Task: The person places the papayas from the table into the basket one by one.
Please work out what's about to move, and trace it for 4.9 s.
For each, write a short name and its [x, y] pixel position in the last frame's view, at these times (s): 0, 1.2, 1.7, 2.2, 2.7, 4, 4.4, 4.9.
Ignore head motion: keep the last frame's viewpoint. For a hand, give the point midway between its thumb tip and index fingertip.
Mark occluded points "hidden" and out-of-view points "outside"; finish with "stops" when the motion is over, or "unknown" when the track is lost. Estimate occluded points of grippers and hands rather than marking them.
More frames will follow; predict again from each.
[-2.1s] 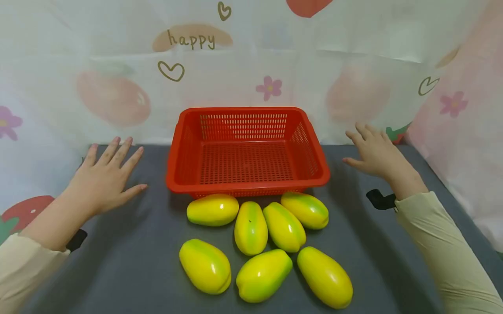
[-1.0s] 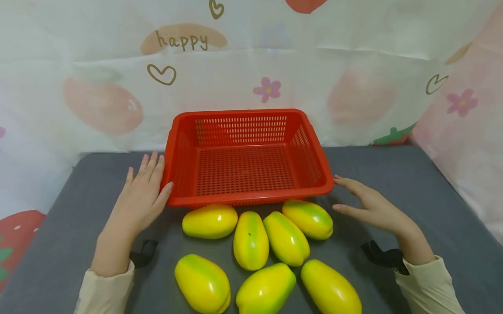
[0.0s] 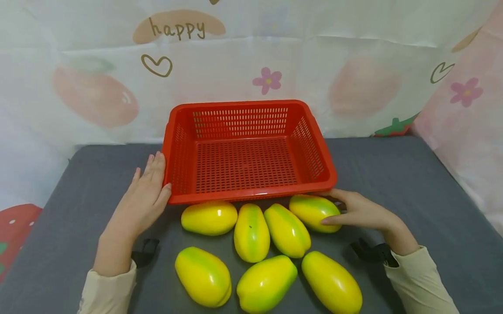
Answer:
yellow-green papaya: [315, 213] [366, 183] [371, 169] [363, 157] [351, 150] [304, 138] [290, 136] [270, 136]
right hand: [309, 203] [358, 178] [363, 165] [357, 153] [345, 148] [300, 135] [286, 133] [268, 133]

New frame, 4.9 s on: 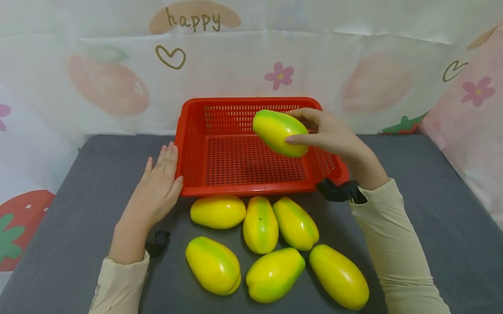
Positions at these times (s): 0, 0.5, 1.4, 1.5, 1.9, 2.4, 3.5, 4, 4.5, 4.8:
yellow-green papaya: [281, 133] [263, 134] [237, 141] [233, 146] [227, 164] [221, 173] [223, 177] [222, 176] [228, 166] [224, 170]
right hand: [280, 130] [261, 131] [233, 138] [231, 142] [223, 159] [215, 169] [216, 173] [222, 172] [229, 164] [225, 163]

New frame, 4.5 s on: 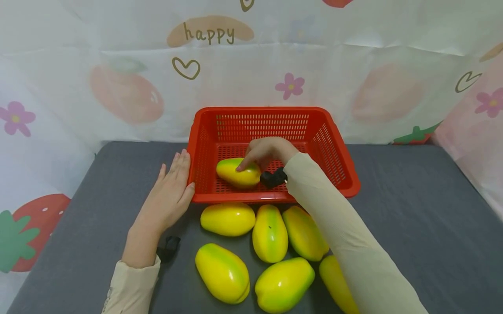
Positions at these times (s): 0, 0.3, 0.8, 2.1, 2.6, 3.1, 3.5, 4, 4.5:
yellow-green papaya: [238, 173] [235, 176] [227, 179] stops
right hand: [239, 171] [235, 169] [230, 174] [231, 174] [242, 163] [261, 157] [283, 164] [305, 181] [319, 203]

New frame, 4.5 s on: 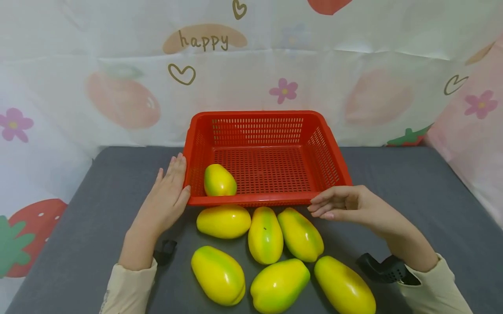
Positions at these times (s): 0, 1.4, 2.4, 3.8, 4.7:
right hand: [312, 204] [307, 217] [303, 220] [306, 220] [312, 219]

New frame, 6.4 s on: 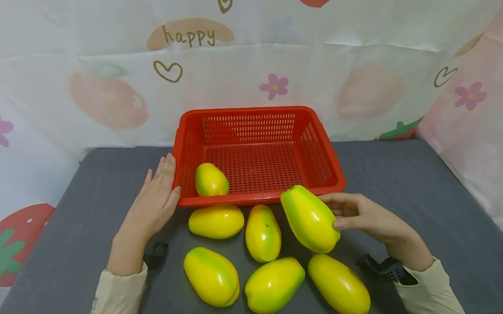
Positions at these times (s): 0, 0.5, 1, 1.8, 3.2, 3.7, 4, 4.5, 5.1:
yellow-green papaya: [310, 219] [313, 214] [310, 204] [291, 170] [255, 137] [245, 136] [242, 137] [239, 145] [239, 157]
right hand: [313, 207] [316, 204] [315, 195] [297, 164] [261, 136] [252, 135] [248, 135] [246, 142] [243, 152]

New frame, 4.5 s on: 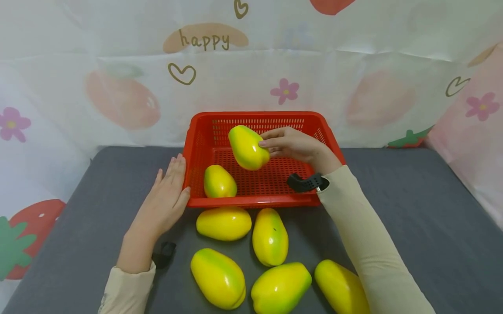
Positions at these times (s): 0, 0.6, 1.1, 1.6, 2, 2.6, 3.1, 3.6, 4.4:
yellow-green papaya: [248, 147] [247, 160] [249, 168] [250, 172] [251, 173] [249, 173] [249, 175] stops
right hand: [255, 145] [251, 154] [251, 160] [252, 163] [253, 165] [249, 166] [249, 168] [249, 169] [256, 163]

